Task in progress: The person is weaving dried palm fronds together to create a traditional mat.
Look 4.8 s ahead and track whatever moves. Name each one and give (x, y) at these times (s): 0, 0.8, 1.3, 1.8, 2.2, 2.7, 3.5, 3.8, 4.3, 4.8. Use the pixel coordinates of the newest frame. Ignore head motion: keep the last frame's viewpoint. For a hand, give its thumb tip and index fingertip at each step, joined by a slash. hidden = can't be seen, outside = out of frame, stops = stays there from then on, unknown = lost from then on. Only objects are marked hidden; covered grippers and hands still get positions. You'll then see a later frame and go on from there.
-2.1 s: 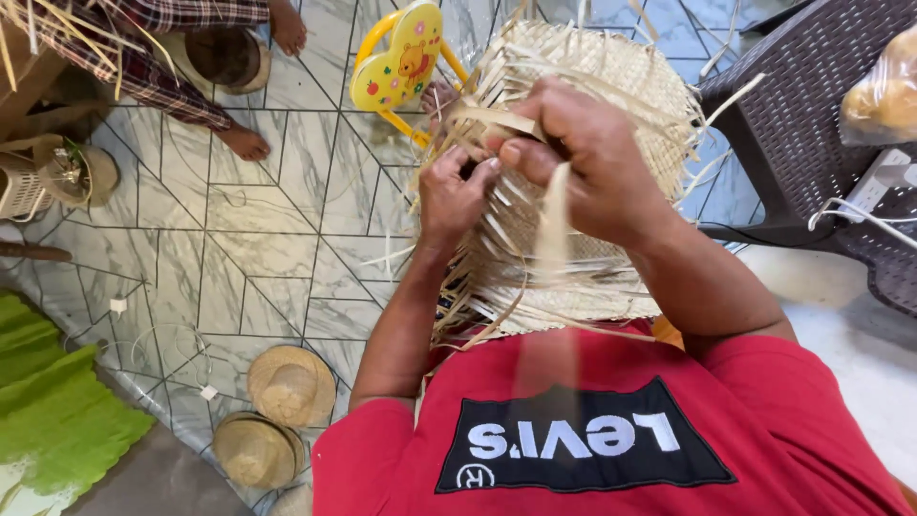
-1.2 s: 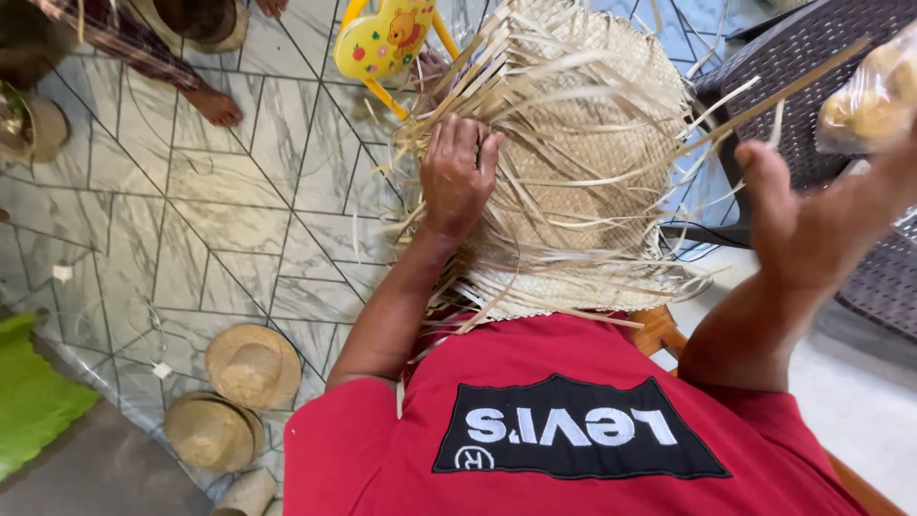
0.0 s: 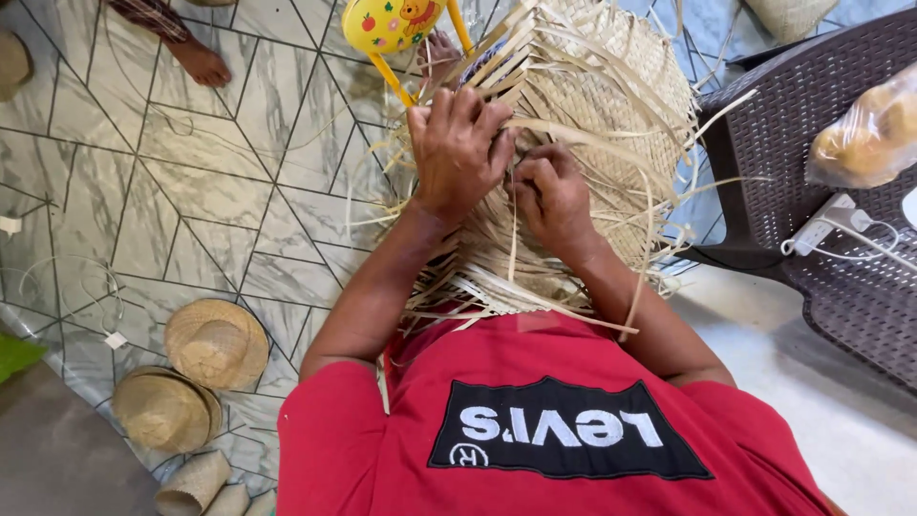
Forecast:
woven palm frond mat: (559, 161) (547, 167) (555, 163) (554, 162) (551, 164) (540, 162) (552, 161) stops
left hand: (511, 122)/(505, 110) outside/(424, 10) (493, 133)/(487, 136) (472, 141)/(468, 146) (433, 138)/(407, 155) (72, 126)/(91, 137) (473, 150)/(464, 152) (481, 142)/(463, 160) (495, 154)/(505, 123) (525, 158)/(510, 113)
right hand: (515, 182)/(517, 175) (529, 193)/(513, 186) (525, 147)/(529, 137) (521, 145)/(526, 121) (517, 137)/(516, 119) (522, 109)/(521, 111) (523, 126)/(512, 121) (519, 126)/(510, 119) (527, 119)/(526, 118) (520, 127)/(516, 108)

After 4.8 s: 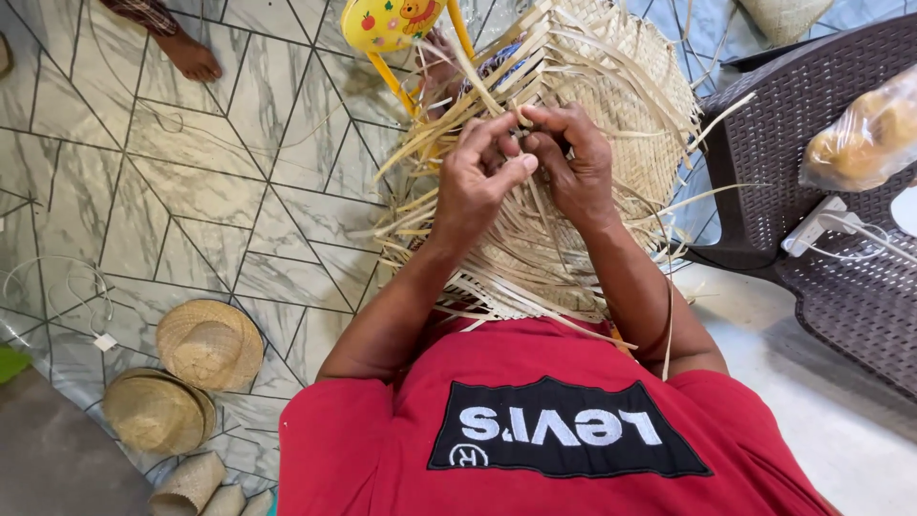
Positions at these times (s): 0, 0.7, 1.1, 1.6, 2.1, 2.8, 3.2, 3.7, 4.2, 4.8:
woven palm frond mat: (559, 163) (566, 166) (571, 162) (586, 160) (570, 161) (574, 162) (574, 159) (566, 161) stops
left hand: (531, 163)/(517, 118) (514, 104)/(531, 85) (522, 98)/(528, 98) (329, 123)/(303, 127) (365, 259)/(325, 183) (511, 138)/(492, 143) (506, 136)/(500, 135) (504, 130)/(501, 135) (502, 129)/(507, 120) (490, 132)/(490, 133)
right hand: (526, 132)/(523, 113) (536, 146)/(543, 134) (537, 149)/(543, 135) (528, 148)/(529, 111) (520, 150)/(521, 119) (537, 138)/(529, 119) (562, 104)/(555, 98) (504, 86)/(516, 86) (488, 94)/(507, 84) (533, 120)/(519, 117)

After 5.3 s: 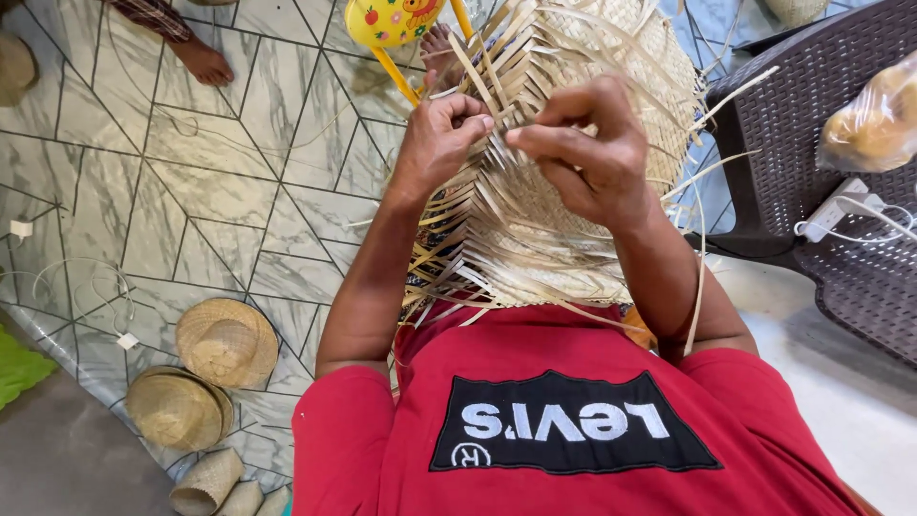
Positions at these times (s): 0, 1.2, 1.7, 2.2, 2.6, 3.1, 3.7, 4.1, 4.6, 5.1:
left hand: (490, 124)/(489, 126) (497, 119)/(494, 125) (506, 120)/(499, 120) (500, 124)/(498, 125) (497, 120)/(494, 119) (490, 108)/(497, 106) (505, 114)/(500, 116) (514, 122)/(499, 125) (507, 114)/(500, 124) (510, 117)/(500, 82)
right hand: (529, 125)/(511, 130) (547, 117)/(547, 119) (514, 88)/(520, 103) (507, 71)/(514, 62) (485, 103)/(515, 86) (508, 113)/(524, 119) (513, 133)/(544, 137) (517, 85)/(524, 104) (509, 87)/(520, 61) (505, 57)/(509, 52)

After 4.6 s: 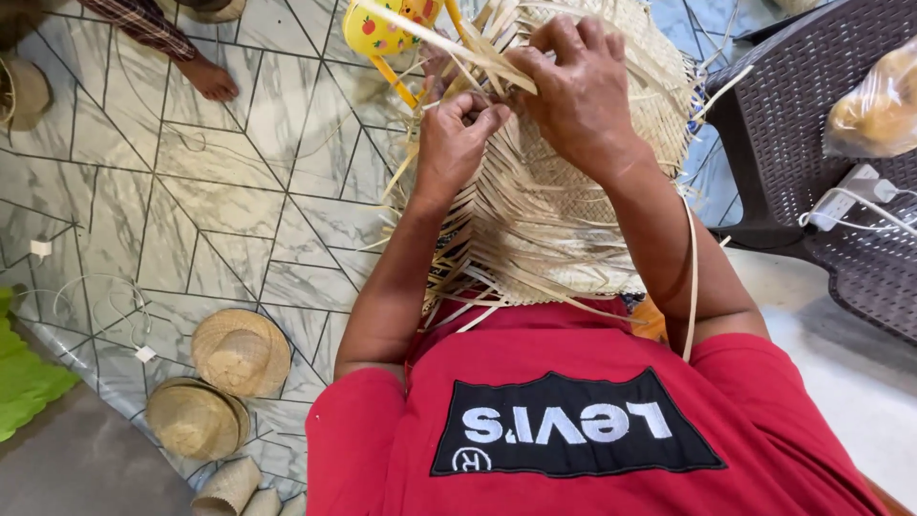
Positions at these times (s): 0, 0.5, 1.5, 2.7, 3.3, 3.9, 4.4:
woven palm frond mat: (562, 151) (565, 153) (572, 162) (552, 149) (543, 143) (558, 153) (555, 156)
left hand: (503, 113)/(497, 123) (507, 116)/(496, 82) (496, 94)/(491, 102) (470, 107)/(471, 117) (457, 90)/(460, 117) (488, 95)/(475, 104) (472, 93)/(474, 98)
right hand: (504, 87)/(513, 60) (499, 57)/(502, 52) (527, 146)/(529, 144) (608, 219)/(597, 216) (593, 219)/(575, 217) (916, 187)/(902, 182) (875, 193)/(868, 164)

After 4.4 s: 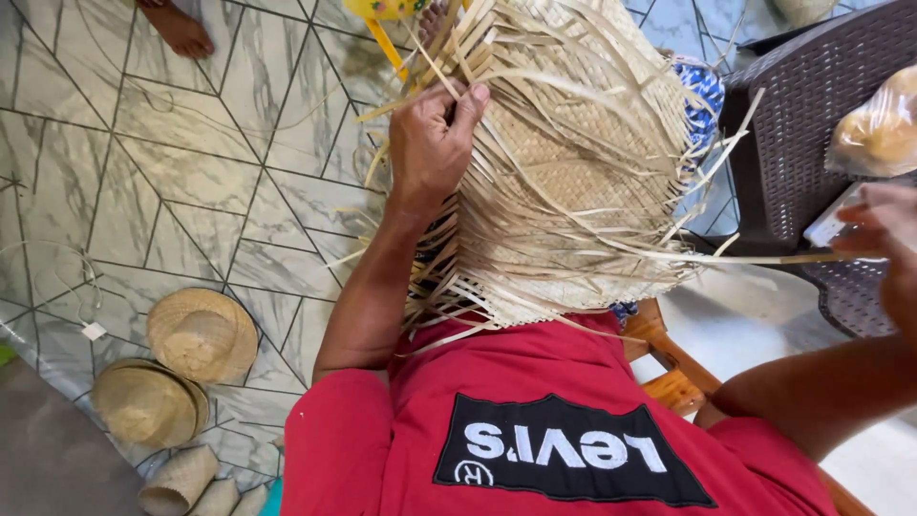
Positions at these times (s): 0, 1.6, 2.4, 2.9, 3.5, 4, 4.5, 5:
left hand: (482, 89)/(483, 94) (487, 100)/(489, 90) (496, 85)/(489, 90) outside (470, 125)/(459, 125) (447, 110)/(436, 113) (348, 164)/(362, 155) (496, 122)/(500, 94)
right hand: (868, 221)/(863, 191) (678, 398)/(678, 384) (512, 127)/(522, 131) (519, 145)/(511, 128) (515, 114)/(528, 110) (507, 94)/(500, 97) (506, 97)/(505, 91) (515, 96)/(518, 94)

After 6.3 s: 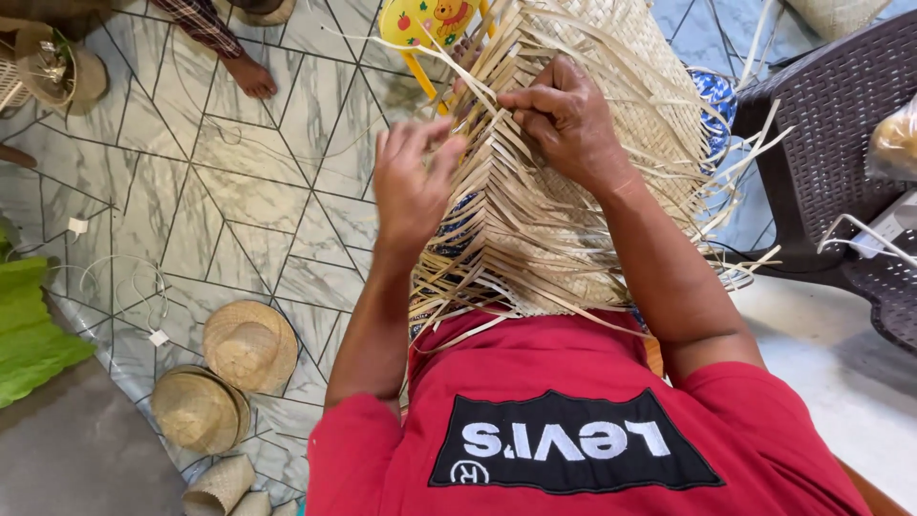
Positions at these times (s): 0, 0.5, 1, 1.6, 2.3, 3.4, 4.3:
left hand: (464, 147)/(460, 136) (492, 130)/(491, 130) (489, 130)/(490, 132) (490, 121)/(495, 115) (498, 115)/(497, 122) (508, 118)/(503, 122) (510, 111)/(505, 122)
right hand: (515, 110)/(503, 105) (531, 113)/(509, 106) (525, 112)/(514, 111) (478, 96)/(488, 94) (532, 135)/(531, 136) (518, 85)/(524, 85) (527, 141)/(538, 140)

